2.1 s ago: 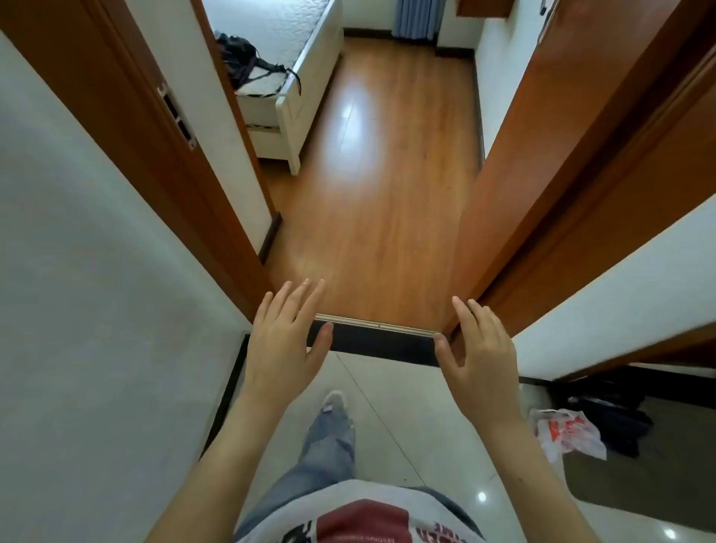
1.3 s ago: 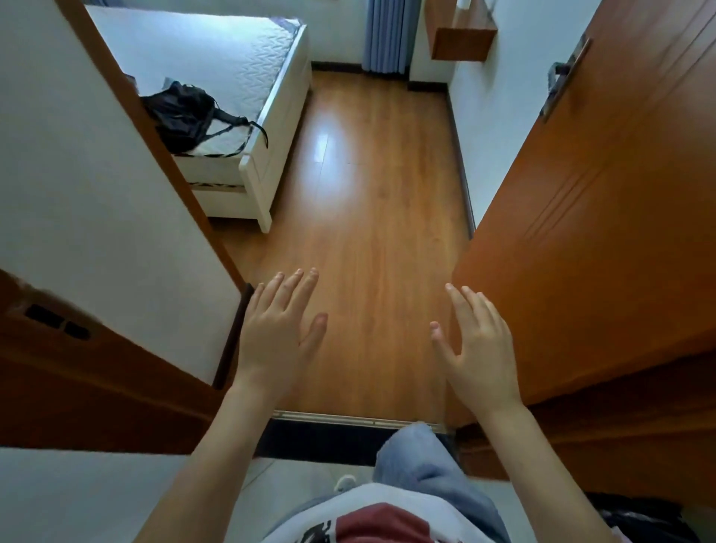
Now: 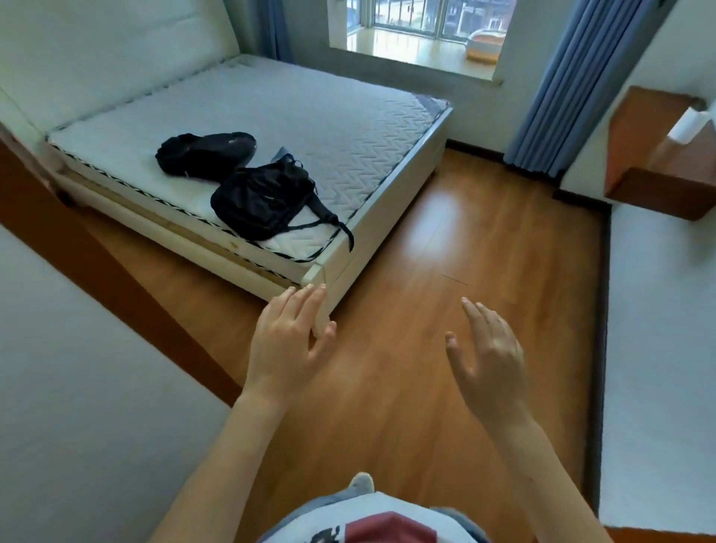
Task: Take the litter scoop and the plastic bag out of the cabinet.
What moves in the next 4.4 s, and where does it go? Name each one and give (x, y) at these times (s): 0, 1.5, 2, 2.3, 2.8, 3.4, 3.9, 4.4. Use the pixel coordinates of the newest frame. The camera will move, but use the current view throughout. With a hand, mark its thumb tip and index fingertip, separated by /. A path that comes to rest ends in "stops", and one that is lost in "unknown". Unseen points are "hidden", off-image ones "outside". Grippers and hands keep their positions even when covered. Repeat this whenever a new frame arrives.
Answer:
left hand: (330, 320)/(320, 288) (186, 188)/(161, 192) (103, 185)/(81, 191) (59, 179)/(37, 190) outside outside outside (48, 362)/(30, 392)
right hand: (451, 333)/(463, 303) (212, 159)/(200, 155) (121, 155)/(108, 149) (75, 146)/(62, 145) outside outside outside outside

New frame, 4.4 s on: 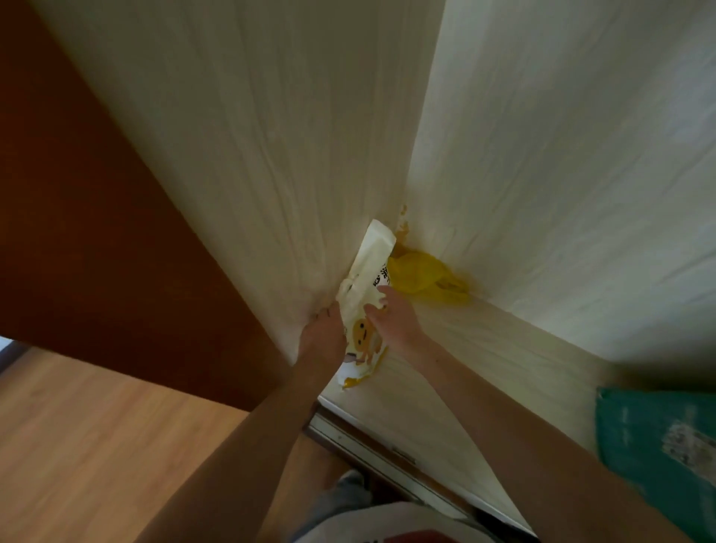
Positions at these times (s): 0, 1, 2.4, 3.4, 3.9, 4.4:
white printed cat litter bag: (361, 308) (374, 324) (378, 329) (373, 306) (372, 303) (374, 310)
left hand: (339, 330)/(334, 300) (365, 316)/(365, 323) (348, 316)/(339, 307) (365, 348)/(360, 337) unknown
right hand: (363, 305)/(376, 287) (389, 324)/(389, 323) (430, 356)/(428, 368) (414, 344)/(411, 354) (413, 341)/(409, 349) (418, 345)/(410, 350)

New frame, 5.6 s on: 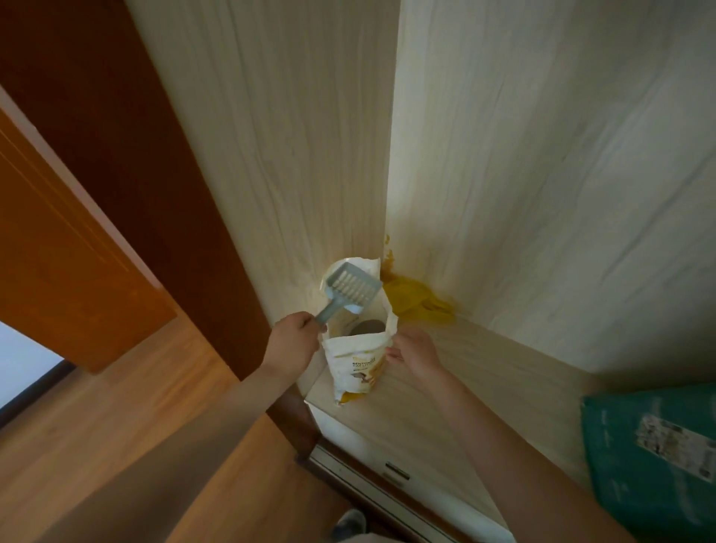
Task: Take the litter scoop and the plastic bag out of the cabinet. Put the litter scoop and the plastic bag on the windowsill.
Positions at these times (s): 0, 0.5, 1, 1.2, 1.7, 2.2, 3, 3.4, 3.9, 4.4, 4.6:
gray-blue litter scoop: (346, 293) (451, 302) (454, 324) (434, 318) (433, 318) (454, 353) (467, 336) (517, 273) (509, 220) (380, 378) (334, 423)
yellow plastic bag: (416, 300) (416, 300) (416, 300) (416, 300) (416, 300) (416, 300) (419, 301) (444, 272) (434, 290) (306, 436) (259, 496)
white printed cat litter bag: (358, 338) (359, 311) (352, 306) (355, 311) (345, 319) (348, 335) stops
left hand: (314, 319)/(326, 332) (418, 335)/(424, 346) (379, 331)/(381, 300) (356, 288)/(355, 277) (368, 333)/(371, 321) (411, 320)/(413, 305) (419, 292)/(415, 291) (446, 256)/(444, 257) (402, 275)/(436, 262) (273, 466)/(291, 422) (223, 533)/(238, 481)
right hand: (394, 339)/(391, 333) (436, 323)/(426, 330) (451, 350)/(444, 348) (432, 343)/(424, 343) (433, 341)/(423, 343) (453, 369)/(441, 372) (466, 354)/(455, 353) (514, 296)/(501, 296) (504, 262)/(500, 277) (393, 412)/(406, 420) (356, 457)/(367, 460)

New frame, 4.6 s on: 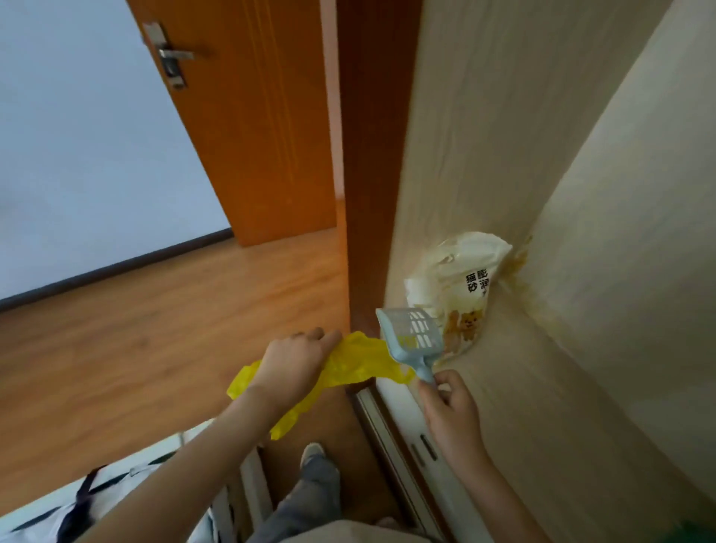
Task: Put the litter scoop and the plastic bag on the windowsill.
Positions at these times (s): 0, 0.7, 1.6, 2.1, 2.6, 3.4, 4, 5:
gray-blue litter scoop: (415, 345) (150, 269) (24, 177) outside outside outside outside hidden
yellow plastic bag: (333, 365) (124, 340) (13, 232) outside outside outside outside hidden
left hand: (303, 370)/(326, 344) (89, 373)/(107, 330) (0, 260)/outside outside outside outside outside unknown
right hand: (419, 382)/(426, 390) (165, 297)/(172, 300) (46, 190)/(56, 194) outside outside outside outside unknown

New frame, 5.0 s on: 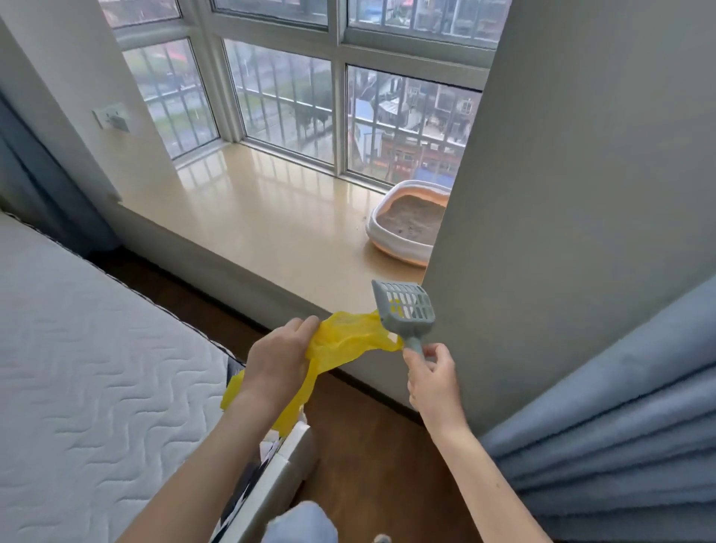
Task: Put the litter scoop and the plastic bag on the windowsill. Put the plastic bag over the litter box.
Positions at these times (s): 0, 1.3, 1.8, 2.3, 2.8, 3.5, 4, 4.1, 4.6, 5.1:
gray-blue litter scoop: (406, 317) (373, 174) (335, 151) (303, 151) (288, 185) (296, 211) (303, 228) stops
yellow plastic bag: (324, 347) (332, 211) (301, 186) (265, 188) (257, 205) (249, 219) stops
left hand: (286, 365)/(309, 337) (322, 178)/(329, 172) (280, 151)/(287, 149) (238, 154)/(247, 150) (229, 182)/(241, 175) (254, 204)/(262, 201) (278, 207)/(286, 205) (279, 208)/(286, 207) (294, 209)/(301, 206) (365, 224)/(375, 215)
right hand: (408, 350)/(416, 360) (369, 179)/(373, 181) (323, 155)/(326, 156) (289, 153)/(290, 154) (274, 185)/(275, 186) (281, 211)/(281, 212) (291, 227)/(292, 231) (291, 229)/(292, 232) (302, 230)/(303, 233) (381, 226)/(396, 218)

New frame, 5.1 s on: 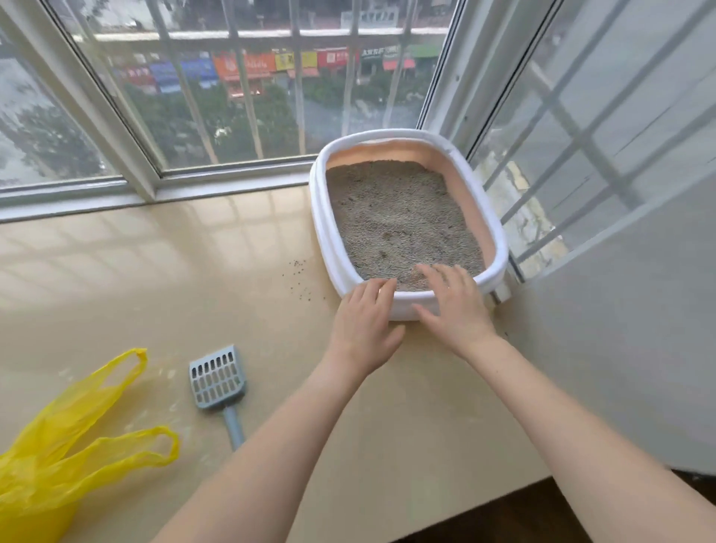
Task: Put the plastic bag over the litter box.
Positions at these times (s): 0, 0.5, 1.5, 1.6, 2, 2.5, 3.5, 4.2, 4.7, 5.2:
yellow plastic bag: (56, 465) (56, 465) (56, 465) (56, 465) (56, 465) (56, 465) (50, 457) outside (340, 280) (360, 281)
white and orange litter box: (405, 224) (402, 225) (419, 302) (421, 309) (428, 332) (425, 353) stops
left hand: (397, 332)/(389, 291) (418, 302)/(404, 297) (437, 421)/(418, 412) (440, 436)/(420, 426) (444, 480)/(426, 470) (283, 422)/(284, 392) outside unknown
right hand: (413, 305)/(423, 267) (428, 297)/(434, 297) (452, 420)/(459, 420) (460, 435)/(463, 434) (469, 469)/(466, 460) (343, 411)/(344, 387) (53, 382)/(56, 377) unknown

